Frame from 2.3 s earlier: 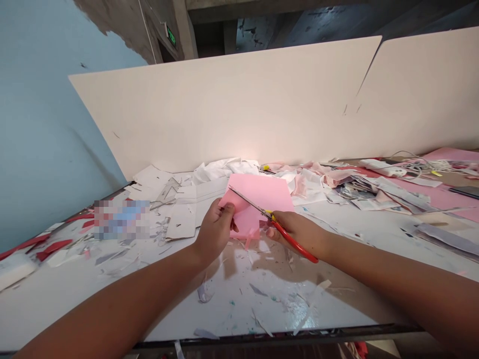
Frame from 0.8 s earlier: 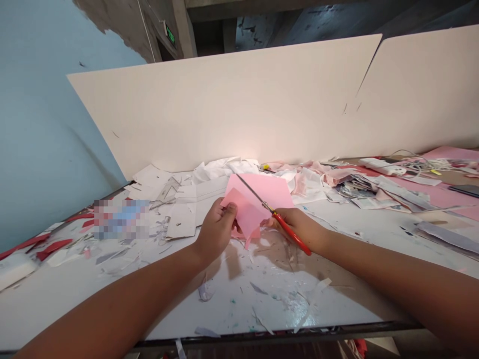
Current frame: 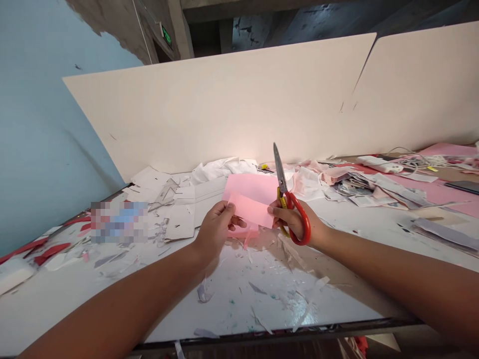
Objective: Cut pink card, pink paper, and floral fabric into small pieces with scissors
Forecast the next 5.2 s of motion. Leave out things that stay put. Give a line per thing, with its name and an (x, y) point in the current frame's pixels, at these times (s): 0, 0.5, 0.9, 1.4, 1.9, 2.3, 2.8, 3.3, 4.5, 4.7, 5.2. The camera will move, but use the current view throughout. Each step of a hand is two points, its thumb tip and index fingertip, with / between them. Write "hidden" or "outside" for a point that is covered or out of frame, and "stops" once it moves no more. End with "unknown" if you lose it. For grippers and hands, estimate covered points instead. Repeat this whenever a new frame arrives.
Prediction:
red and yellow scissors: (285, 197) (295, 193) (294, 190) (281, 204) (277, 210) (281, 206) (279, 207) (283, 202) (275, 206) (273, 210) (273, 213)
small folded pink card: (251, 210) (257, 209) (251, 216) (252, 216) (247, 220) (258, 231) (253, 229) (246, 226) (245, 213) stops
left hand: (235, 204)/(236, 214) (238, 213)/(237, 222) (235, 216)/(232, 223) (242, 222)/(243, 222) (255, 226)/(256, 244) (251, 221)/(258, 221) (252, 221)/(253, 214) (242, 207)/(242, 209) (235, 208)/(232, 208) (238, 209)/(234, 210) (240, 209)/(234, 213)
right hand: (269, 210)/(272, 213) (277, 201)/(279, 209) (282, 190)/(280, 199) (269, 213)/(284, 220) (265, 219)/(273, 233) (267, 219)/(272, 229) (265, 218)/(265, 219) (274, 208)/(280, 228) (271, 226)/(286, 220) (269, 228)/(285, 224) (269, 228)/(286, 225)

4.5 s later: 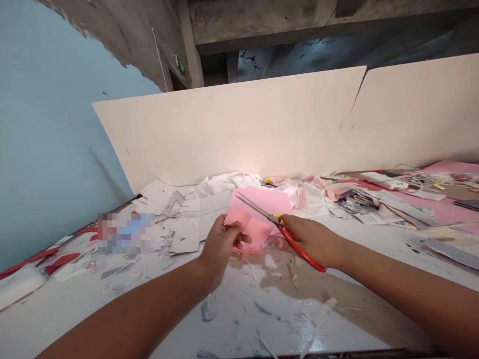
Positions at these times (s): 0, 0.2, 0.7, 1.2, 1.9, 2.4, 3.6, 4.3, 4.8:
red and yellow scissors: (279, 222) (277, 226) (277, 228) (278, 229) (279, 231) (281, 223) (278, 231) (281, 226) (287, 216)
small folded pink card: (250, 228) (250, 230) (251, 232) (253, 231) (252, 231) (252, 229) (253, 233) (254, 232) (257, 239)
left hand: (241, 223)/(238, 223) (243, 224)/(240, 224) (246, 224)/(240, 228) (247, 225)/(241, 229) (246, 225)/(242, 227) (245, 225)/(242, 226) (249, 226)/(244, 229) (248, 225)/(243, 228) (249, 228)/(246, 232)
right hand: (276, 242)/(291, 237) (274, 244)/(290, 240) (274, 244)/(291, 241) (274, 243)/(292, 243) (279, 236)/(291, 242) (275, 241)/(284, 233) (272, 247)/(290, 244) (272, 236)/(294, 243) (280, 224)/(280, 237)

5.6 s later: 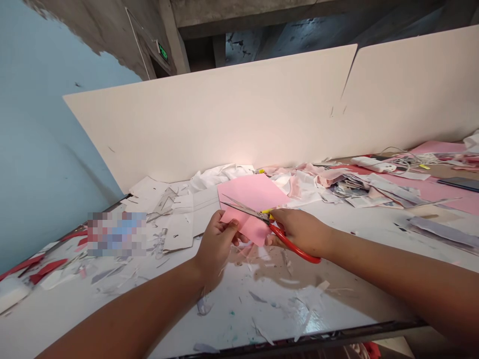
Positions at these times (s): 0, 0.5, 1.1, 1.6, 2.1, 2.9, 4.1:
red and yellow scissors: (269, 222) (270, 222) (270, 221) (272, 221) (281, 205) (275, 211) (270, 225)
small folded pink card: (245, 224) (245, 225) (245, 225) (245, 224) (248, 225) (237, 220) (246, 228)
left hand: (239, 219)/(236, 222) (238, 219)/(236, 221) (240, 219)/(237, 220) (239, 220)/(237, 220) (240, 223)/(240, 224) (226, 215)/(225, 226) (232, 217)/(233, 228)
right hand: (266, 237)/(278, 230) (265, 238)/(279, 230) (265, 235)/(282, 230) (263, 234)/(283, 234) (267, 211)/(272, 222) (266, 231)/(271, 230) (265, 241)/(278, 236)

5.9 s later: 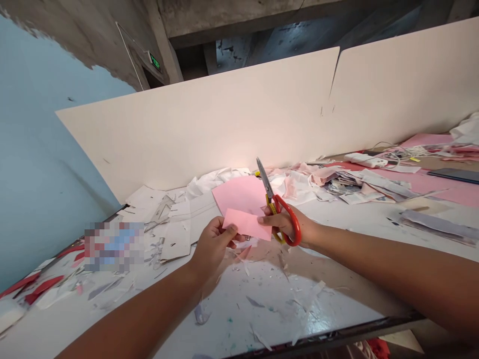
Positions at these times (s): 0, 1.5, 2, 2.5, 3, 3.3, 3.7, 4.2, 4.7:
red and yellow scissors: (275, 204) (329, 181) (332, 178) (326, 186) (319, 194) (305, 211) (307, 218) (306, 219) hidden
small folded pink card: (248, 224) (305, 202) (308, 200) (302, 207) (296, 215) (275, 246) stops
large pink paper sheet: (241, 194) (245, 177) (237, 136) (266, 144) (253, 158) stops
white cardboard sheet: (202, 210) hidden hidden (220, 155) (225, 181) (225, 181) (221, 182) (227, 167) (225, 161)
left hand: (236, 224)/(235, 229) (228, 202)/(228, 200) (221, 153)/(220, 153) (244, 171)/(251, 168) (289, 210)/(291, 209) (263, 215)/(262, 218) (215, 211)/(215, 193) (209, 179)/(210, 178) (210, 167)/(210, 169)
right hand: (259, 219)/(269, 217) (313, 193)/(326, 197) (314, 190)/(326, 194) unknown

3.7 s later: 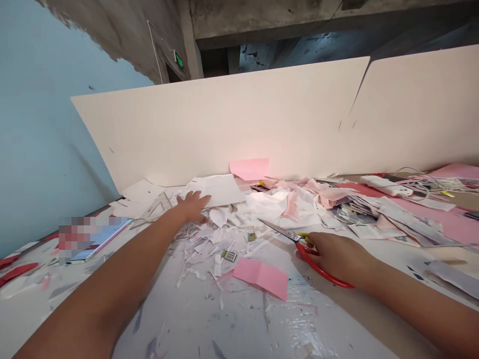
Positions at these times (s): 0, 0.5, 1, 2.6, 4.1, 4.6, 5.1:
lilac floral fabric: hidden hidden (210, 202) hidden (242, 96) (264, 120) (231, 158)
white cardboard sheet: (216, 189) (224, 175) (222, 168) hidden hidden hidden hidden
left hand: (205, 219)/(209, 199) (204, 184)/(205, 183) (206, 172)/(207, 173) (205, 190)/(208, 185) (182, 131)/(181, 100) (166, 130)/(175, 117) (168, 147)/(167, 138)
right hand: (303, 251)/(318, 258) (304, 243)/(312, 245) (222, 217)/(217, 217) unknown

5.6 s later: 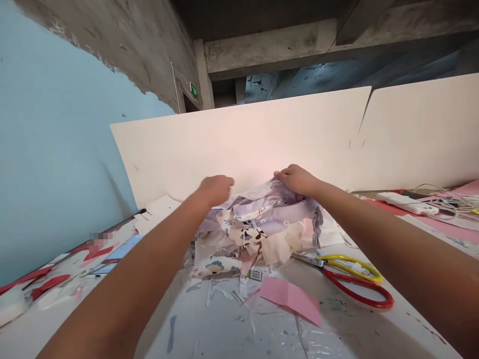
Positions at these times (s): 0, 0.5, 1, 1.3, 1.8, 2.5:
lilac floral fabric: (258, 217) (259, 222) (262, 223) (259, 230) (257, 230) (251, 230)
left hand: (229, 192)/(233, 186) (224, 182)/(231, 180) (225, 200)/(226, 203) (225, 191)/(227, 195) (219, 185)/(221, 190) (225, 190)/(224, 192)
right hand: (274, 174)/(281, 186) (279, 183)/(292, 176) (298, 174)/(302, 179) (282, 189)/(278, 176) (264, 188)/(264, 192) (262, 194)/(261, 198)

